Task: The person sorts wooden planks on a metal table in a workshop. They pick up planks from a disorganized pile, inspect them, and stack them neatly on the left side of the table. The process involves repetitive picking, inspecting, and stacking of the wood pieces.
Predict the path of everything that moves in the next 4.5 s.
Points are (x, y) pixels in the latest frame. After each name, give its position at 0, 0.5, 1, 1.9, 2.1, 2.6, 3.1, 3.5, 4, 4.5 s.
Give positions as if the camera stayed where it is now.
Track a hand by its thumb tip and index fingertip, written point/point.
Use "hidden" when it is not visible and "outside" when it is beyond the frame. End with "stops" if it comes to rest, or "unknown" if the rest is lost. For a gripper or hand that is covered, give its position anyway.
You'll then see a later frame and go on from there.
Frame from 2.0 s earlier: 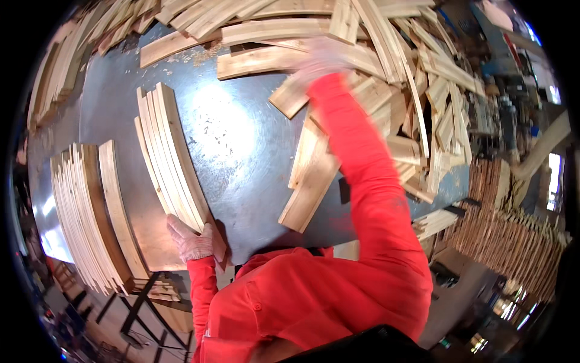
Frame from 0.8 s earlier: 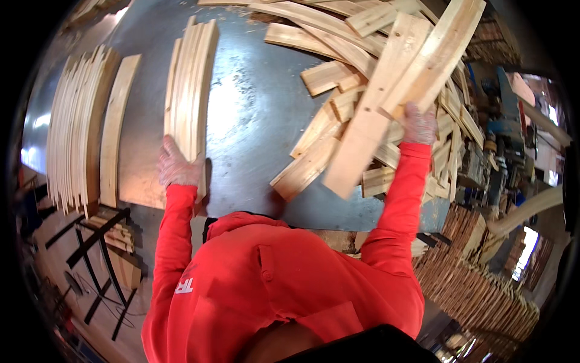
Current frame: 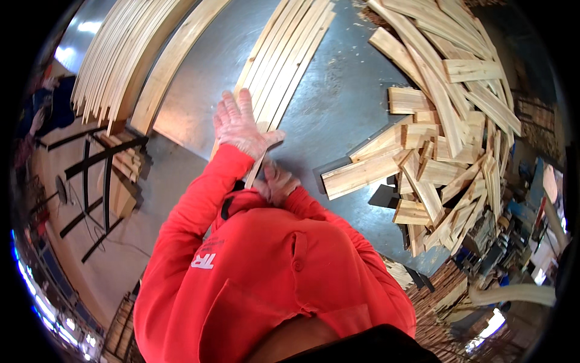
stack of curved wooden planks: (275, 68) (256, 70) (266, 72) (204, 48) (179, 30) (169, 29) (163, 31) stops
flat wooden plank: hidden hidden hidden hidden hidden (417, 64) (391, 70) (346, 105) (313, 92) (313, 92)
small bundle of wooden planks: hidden hidden hidden hidden hidden hidden (466, 141) (440, 145) (385, 113) (265, 66)
curved wooden plank: hidden hidden hidden hidden hidden hidden hidden (412, 71) (412, 71) (395, 34)
left hand: (275, 131)/(242, 91) (236, 108)/(210, 62) (217, 85)/(247, 82) (163, 69)/(162, 67) (136, 68)/(128, 60) (137, 79)/(120, 64) (293, 89)/(297, 85) (336, 91)/(334, 89) (332, 107)/(333, 83) (266, 88)/(245, 93)
right hand: (256, 181)/(262, 158) (292, 119)/(293, 121) (259, 111)/(275, 94) (187, 95)/(209, 67) (154, 97)/(183, 66) (328, 38)/(340, 27) (410, 128)/(411, 129) (429, 143)/(450, 160) (401, 118)/(384, 104) (421, 71)/(424, 64)

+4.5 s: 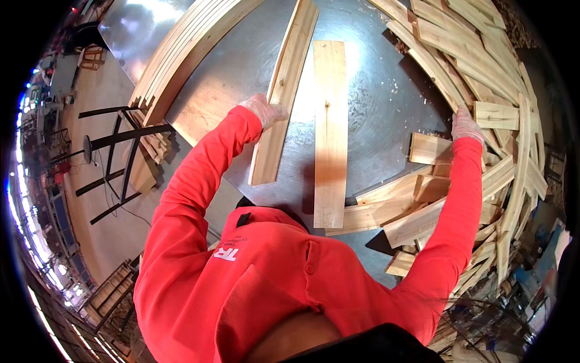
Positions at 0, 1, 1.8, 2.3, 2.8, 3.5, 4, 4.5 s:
flat wooden plank: (330, 132) (330, 132) (330, 132) (330, 132) (345, 103) (331, 102) hidden hidden
small bundle of wooden planks: (285, 91) (276, 110) (92, 177) (117, 126) hidden hidden hidden hidden
pale wooden plank: hidden hidden hidden hidden (428, 129) (385, 112) hidden hidden
left hand: (286, 112)/(266, 112) (279, 131)/(277, 124) (107, 179)/(107, 182) (129, 137)/(129, 139) (208, 153)/(221, 151) (328, 123)/(322, 118) (334, 131)/(333, 125) (328, 132)/(326, 125)
right hand: (455, 117)/(459, 109) (294, 110)/(302, 99) (224, 132)/(233, 114) (229, 163)/(227, 147) (325, 157)/(367, 149) (341, 151)/(365, 150) (339, 153)/(374, 137) (458, 152)/(482, 154)

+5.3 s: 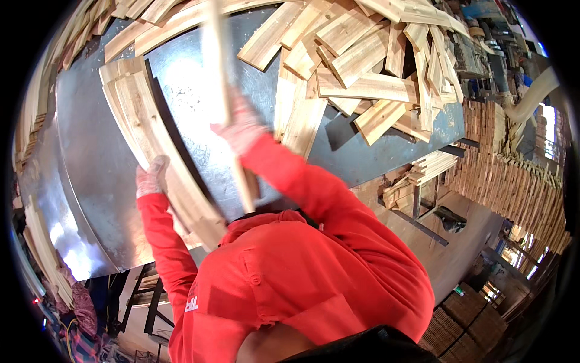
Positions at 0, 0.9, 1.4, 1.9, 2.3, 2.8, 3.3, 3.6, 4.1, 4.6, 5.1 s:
bundle of wooden planks: (159, 150) (160, 145) (165, 176) (162, 168) (171, 160) (196, 149) (181, 165) (188, 170) (187, 155) (148, 159) (148, 159)
pair of wooden planks: hidden hidden hidden hidden hidden (145, 205) (152, 196) (151, 211) (140, 219) (114, 188) (115, 188)
wide wooden planks: hidden hidden hidden hidden hidden hidden hidden hidden hidden (110, 112) (96, 153)
left hand: (156, 156)/(156, 154) (173, 173)/(136, 176) (157, 218)/(163, 187) (157, 199)/(157, 188) (151, 193)/(154, 187) (141, 211)/(149, 212) (159, 202)/(144, 195) (149, 214)/(142, 205) (145, 227)/(134, 222) stops
right hand: (211, 129)/(227, 88) (214, 117)/(230, 105) (183, 158)/(185, 157) (167, 196)/(171, 145) (175, 179)/(175, 152) (187, 149)/(186, 141) (174, 178)/(173, 154) (174, 177)/(177, 153) (213, 205)/(201, 170) (147, 167)/(129, 134) (141, 199)/(117, 186)

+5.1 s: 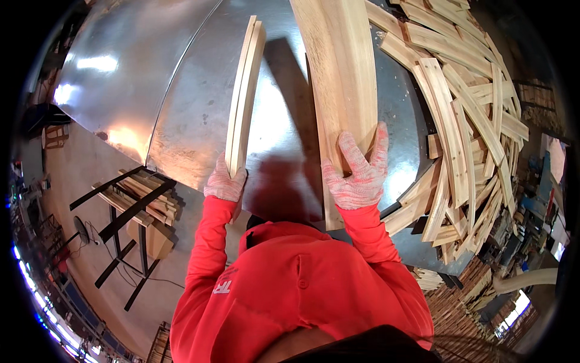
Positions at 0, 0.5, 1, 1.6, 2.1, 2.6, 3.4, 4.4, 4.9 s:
bundle of wooden planks: (334, 130) (334, 130) (257, 106) (195, 60) (157, 62) (159, 67) (159, 67) hidden hidden
wide wooden planks: (343, 82) (258, 113) hidden hidden hidden hidden hidden hidden hidden
knotty wooden plank: hidden hidden hidden outside (273, 40) (265, 64) (364, 160) (342, 143) hidden
wide reddish wooden plank: hidden hidden hidden hidden hidden hidden (433, 173) (419, 154) hidden
left hand: (242, 169)/(225, 151) (256, 171)/(229, 152) (251, 165)/(214, 141) (222, 165)/(185, 138) (170, 141)/(140, 119) (194, 94)/(206, 91) (350, 176)/(343, 166) (338, 172)/(324, 167) (350, 168)/(328, 155)
right hand: (330, 164)/(342, 137) (271, 191)/(284, 153) (256, 146)/(278, 126) (340, 15)/outside (301, 86)/(305, 88) (276, 115)/(284, 109) (379, 142)/(383, 132) (418, 166)/(421, 147) (409, 160)/(431, 141)

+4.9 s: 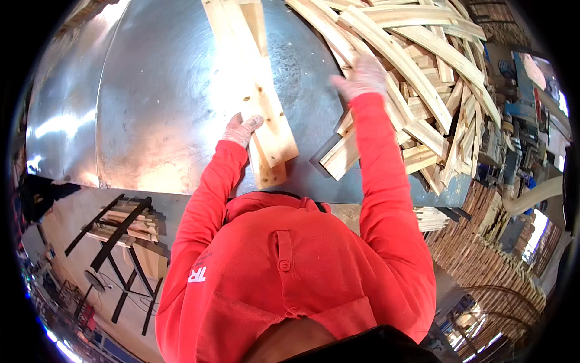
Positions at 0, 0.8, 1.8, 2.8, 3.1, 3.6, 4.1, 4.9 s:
bundle of knotty wooden planks: (252, 91) (214, 96) (203, 106) (184, 81) (149, 81) (123, 88) (124, 102) (124, 102)
pair of curved wooden planks: (349, 54) (321, 88) (221, 90) hidden hidden hidden hidden hidden
bundle of long wooden planks: hidden hidden hidden hidden hidden hidden (339, 41) (296, 52)
wide wooden plank: hidden hidden hidden hidden hidden hidden (452, 64) (394, 79)
left hand: (259, 115)/(244, 114) (216, 136)/(191, 125) (195, 158)/(181, 142) (203, 122)/(160, 111) (153, 139)/(117, 127) (143, 128)/(118, 113) (354, 75)/(348, 71) (318, 29)/(326, 41)
right hand: (327, 84)/(347, 56) (327, 117)/(327, 90) (207, 111)/(220, 90) (212, 159)/(206, 130) (292, 107)/(294, 85) (399, 54)/(419, 40) (420, 43)/(433, 31) (407, 59)/(409, 56)

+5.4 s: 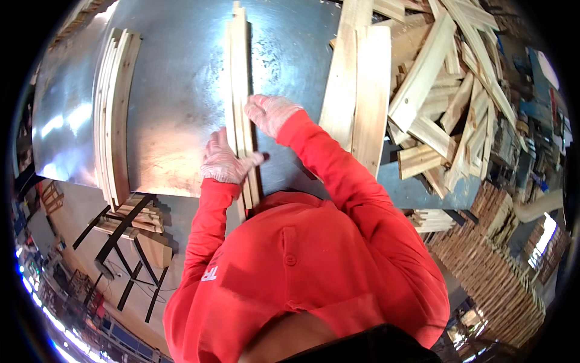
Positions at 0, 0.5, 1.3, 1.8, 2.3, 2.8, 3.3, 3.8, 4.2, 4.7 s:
bundle of long wooden planks: (241, 109) (218, 101) (233, 94) (210, 69) stops
wide wooden plank: (372, 95) (345, 105) hidden hidden hidden hidden hidden hidden hidden hidden
narrow curved wooden plank: hidden hidden hidden (375, 74) outside outside hidden hidden hidden hidden
pale wooden plank: hidden hidden hidden outside outside (309, 18) (362, 29) (257, 73) (227, 69) hidden
long curved wooden plank: hidden hidden hidden (417, 73) (417, 73) (417, 73) (417, 73) (417, 73) (416, 84) (269, 51)
left hand: (256, 158)/(220, 127) (223, 116)/(208, 106) (250, 128)/(203, 103) (215, 113)/(177, 85) (218, 114)/(180, 86) (216, 120)/(179, 93) (216, 125)/(178, 98) (222, 121)/(179, 97) stops
right hand: (257, 102)/(270, 92) (342, 119)/(367, 102) (286, 102)/(315, 77) (364, 170)/(391, 148) outside outside (269, 62)/(290, 36) (245, 96)/(267, 63) (401, 75)/(433, 75) (262, 41)/(271, 29)

